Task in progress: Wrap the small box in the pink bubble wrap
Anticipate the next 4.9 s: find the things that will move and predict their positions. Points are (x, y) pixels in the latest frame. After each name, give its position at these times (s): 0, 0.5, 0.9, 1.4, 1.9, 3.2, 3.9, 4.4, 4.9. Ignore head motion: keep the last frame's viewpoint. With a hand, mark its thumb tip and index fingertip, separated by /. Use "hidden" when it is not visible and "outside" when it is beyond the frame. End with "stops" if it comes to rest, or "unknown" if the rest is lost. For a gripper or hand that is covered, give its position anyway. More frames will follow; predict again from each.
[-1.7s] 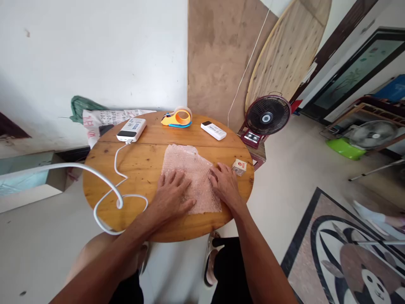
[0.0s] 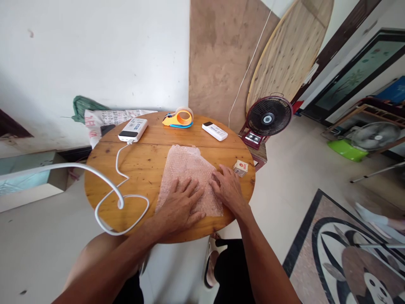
pink bubble wrap sheet: (190, 181) (188, 181) (188, 181) (188, 181) (188, 181) (188, 181) (187, 182) (188, 176) (192, 168)
small cream box with red logo: (241, 168) (241, 167) (242, 165) (194, 178) (198, 176) (193, 178) (194, 178) stops
left hand: (203, 213)/(205, 190) (203, 213)/(205, 191) (203, 213)/(204, 191) (202, 213)/(207, 188) (179, 192)/(183, 190) (180, 194)/(183, 189) (182, 212)/(181, 216) (178, 200)/(181, 205) (185, 172)/(185, 174)
right hand: (214, 181)/(213, 173) (238, 170)/(246, 156) (239, 169)/(245, 159) (195, 185)/(194, 170) (198, 182)/(197, 170) (196, 186)/(194, 170) (197, 184)/(196, 169) (202, 175)/(200, 165) (205, 175)/(201, 172)

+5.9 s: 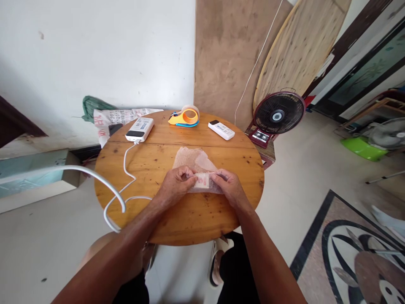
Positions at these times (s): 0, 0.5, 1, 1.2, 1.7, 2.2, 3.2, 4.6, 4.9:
left hand: (198, 178)/(192, 182) (200, 180)/(193, 184) (199, 180)/(196, 177) (199, 180)/(197, 177) (199, 180)/(197, 177) (200, 180)/(197, 177) (187, 176)/(185, 172) (182, 179)/(173, 185) (192, 178)/(186, 182)
right hand: (212, 175)/(211, 179) (214, 178)/(213, 182) (214, 180)/(216, 184) (214, 181)/(214, 176) (215, 182)/(215, 172) (219, 184)/(215, 174) (204, 189)/(198, 186) (205, 192)/(195, 187) (203, 191)/(193, 184)

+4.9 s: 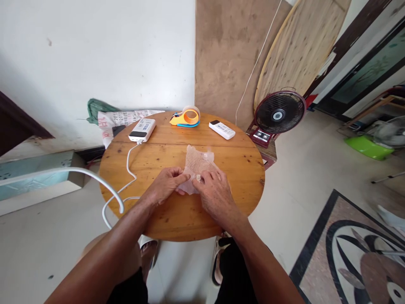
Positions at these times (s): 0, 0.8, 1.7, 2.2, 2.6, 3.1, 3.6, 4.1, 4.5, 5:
pink bubble wrap sheet: (197, 170) (201, 170) (206, 169) (209, 174) (210, 174) (210, 174) (211, 174) (212, 174) (210, 171) (207, 171)
small cream box with red logo: (200, 180) hidden hidden (208, 181) (208, 183) (207, 182) hidden hidden hidden hidden
left hand: (192, 176)/(187, 180) (198, 175)/(193, 183) (200, 190)/(207, 185) (200, 189)/(206, 186) (202, 188)/(204, 190) (201, 189)/(205, 189) (202, 189)/(213, 183) (201, 190)/(212, 184) (201, 189)/(212, 181) (199, 189)/(205, 189)
right hand: (204, 189)/(194, 182) (202, 186)/(199, 179) (209, 190)/(201, 175) (223, 183)/(217, 171) (223, 182)/(221, 176) (223, 181)/(225, 184) (223, 183)/(226, 187) (222, 180)/(224, 174) (215, 175)/(218, 167) (210, 173)/(214, 165)

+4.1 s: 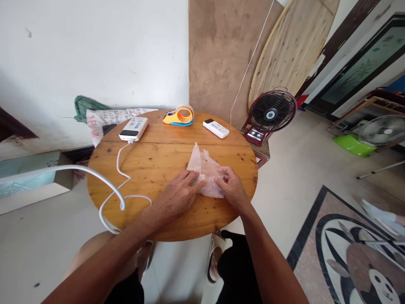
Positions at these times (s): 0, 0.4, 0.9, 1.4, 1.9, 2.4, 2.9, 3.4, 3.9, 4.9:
left hand: (194, 189)/(206, 183) (194, 188)/(205, 179) (192, 188)/(198, 188) (191, 187)/(200, 189) (197, 179)/(194, 184) (196, 182)/(195, 185) (196, 181)/(194, 184) (195, 181)/(194, 183) (195, 181)/(194, 179) (196, 182)/(198, 165)
right hand: (215, 178)/(217, 173) (208, 174)/(211, 166) (203, 171)/(207, 163) (206, 180)/(207, 162) (206, 184)/(205, 161) (204, 184)/(204, 160) (207, 185)/(204, 160) (205, 185)/(202, 161) (206, 185)/(203, 161) (210, 167)/(203, 161)

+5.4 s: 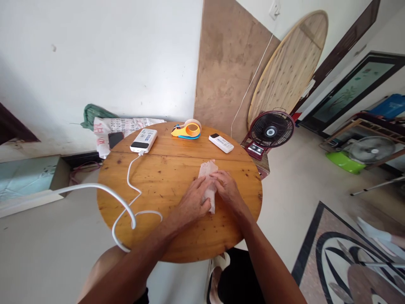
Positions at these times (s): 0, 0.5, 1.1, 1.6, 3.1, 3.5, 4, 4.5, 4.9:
pink bubble wrap sheet: (209, 184) (210, 184) (209, 185) (209, 186) (209, 186) (208, 183) (207, 180) (206, 187) (205, 193)
left hand: (206, 200)/(211, 180) (206, 200)/(209, 178) (206, 201)/(208, 178) (206, 200)/(210, 177) (206, 200)/(214, 188) (205, 199)/(212, 194) (205, 196)/(212, 192) (203, 195)/(199, 180) (205, 194)/(202, 187)
right hand: (215, 180)/(208, 177) (219, 177)/(213, 173) (219, 177)/(213, 176) (213, 176)/(208, 175) (211, 172)/(214, 173) (212, 168)/(214, 170) (211, 164)/(217, 167) (213, 179)/(217, 184) (212, 193)/(212, 195)

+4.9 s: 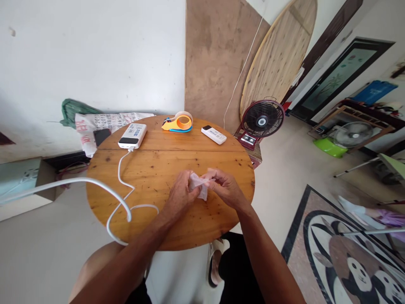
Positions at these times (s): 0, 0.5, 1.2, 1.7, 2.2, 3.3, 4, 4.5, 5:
pink bubble wrap sheet: (199, 184) (199, 189) (197, 190) (197, 193) (197, 194) (204, 194) stops
left hand: (200, 185)/(196, 178) (196, 189)/(197, 187) (194, 192)/(198, 187) (192, 198)/(197, 183) (195, 195)/(202, 184) (208, 201)/(210, 189) (207, 195)/(208, 186) stops
right hand: (206, 183)/(206, 185) (206, 192)/(203, 193) (204, 198)/(203, 202) (206, 202)/(198, 201) (207, 202)/(198, 203) (207, 200)/(207, 185) (209, 196)/(205, 187) stops

